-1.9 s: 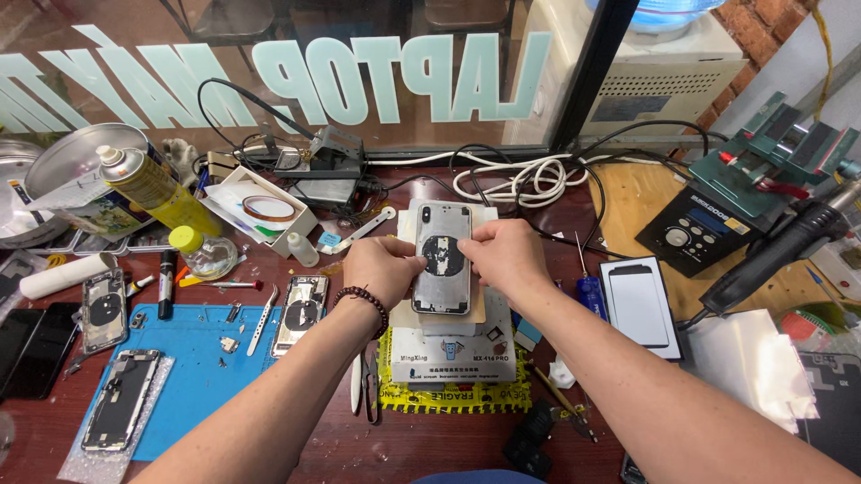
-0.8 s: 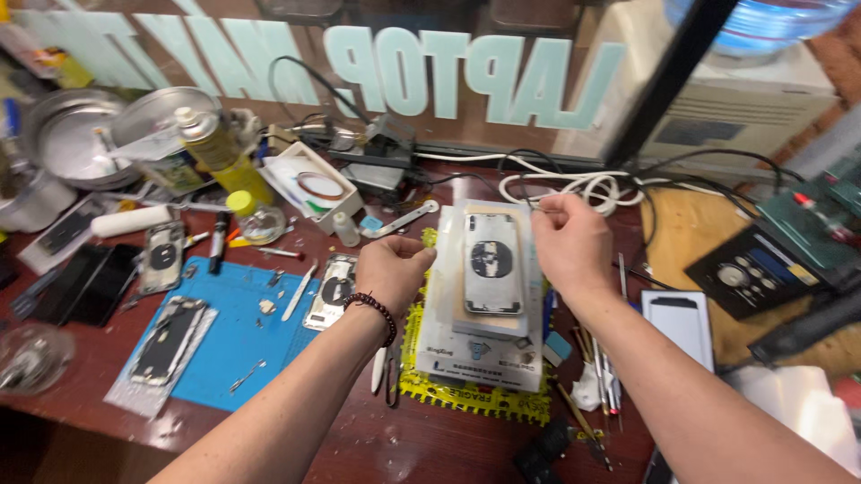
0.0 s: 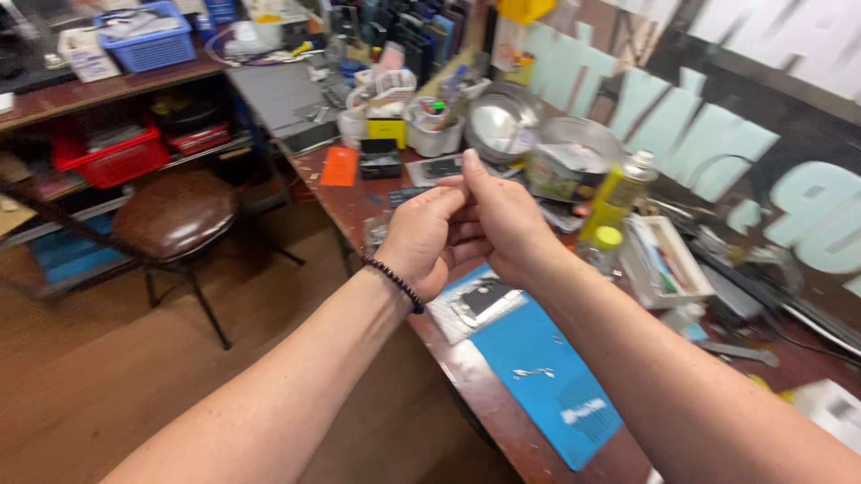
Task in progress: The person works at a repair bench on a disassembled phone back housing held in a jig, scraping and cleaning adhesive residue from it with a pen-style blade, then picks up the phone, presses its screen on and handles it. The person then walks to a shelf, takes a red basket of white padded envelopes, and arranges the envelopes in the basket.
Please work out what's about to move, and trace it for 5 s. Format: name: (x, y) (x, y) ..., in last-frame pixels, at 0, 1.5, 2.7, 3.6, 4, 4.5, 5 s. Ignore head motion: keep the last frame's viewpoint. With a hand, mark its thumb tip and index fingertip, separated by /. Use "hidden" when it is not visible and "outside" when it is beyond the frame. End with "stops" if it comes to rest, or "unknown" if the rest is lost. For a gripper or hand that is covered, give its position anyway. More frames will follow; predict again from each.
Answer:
left hand: (462, 186)/(481, 189) outside outside outside outside outside outside
right hand: (473, 154)/(438, 186) outside outside outside outside (47, 145)/(64, 152) outside

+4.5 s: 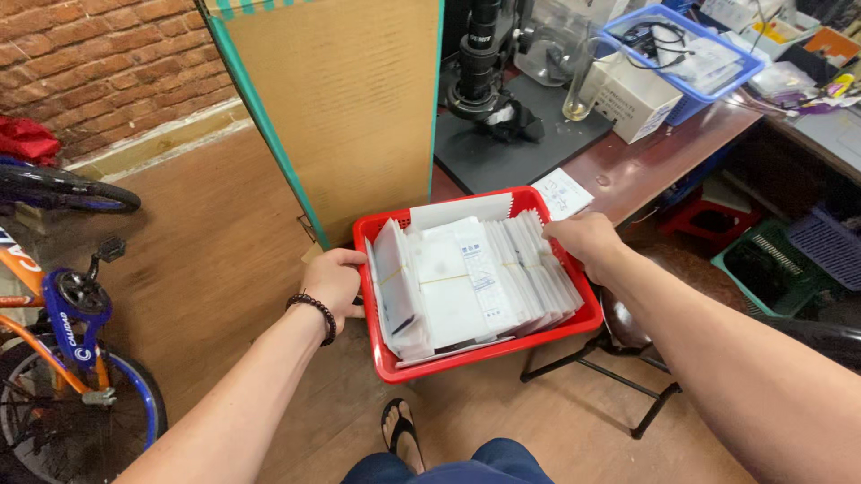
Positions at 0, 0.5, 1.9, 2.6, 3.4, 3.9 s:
rubber-banded bunch of white envelopes: hidden hidden (395, 299) (395, 299) (376, 295) (397, 288)
left hand: (352, 272)/(368, 256) (372, 284)/(367, 284) (380, 295)/(373, 260) (394, 302)/(377, 299) (375, 286)/(355, 284) (383, 278)/(366, 263)
right hand: (544, 235)/(549, 239) (489, 254)/(483, 241) (429, 333)/(415, 305) (439, 304)/(448, 280) (446, 291)/(446, 277) (423, 294)/(427, 295)

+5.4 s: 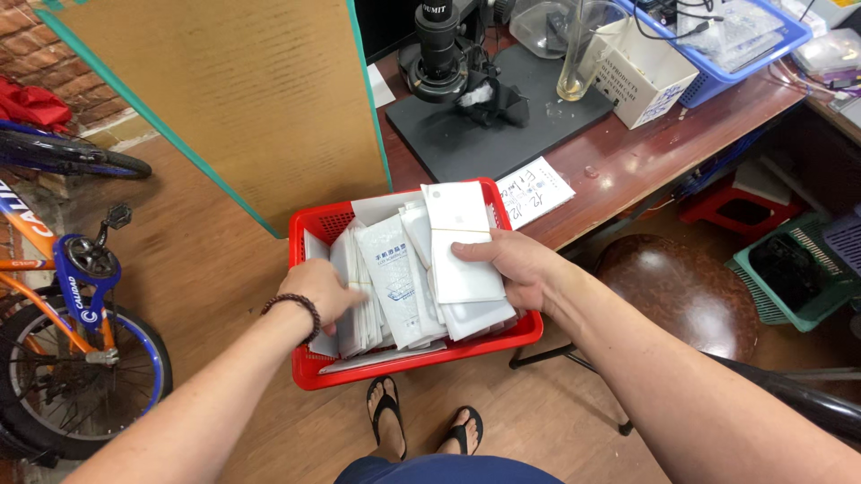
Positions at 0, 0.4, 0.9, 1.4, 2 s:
rubber-banded bunch of white envelopes: (464, 255) (464, 253) (473, 255) (479, 255) (418, 269)
left hand: (359, 297)/(336, 308) (319, 299)/(334, 266) (360, 293)/(335, 305) (344, 296)/(324, 273) (361, 242)/(375, 258)
right hand: (455, 250)/(444, 242) (454, 247)/(442, 241) (466, 248)/(453, 243) (472, 247)/(461, 242) (411, 262)/(402, 256)

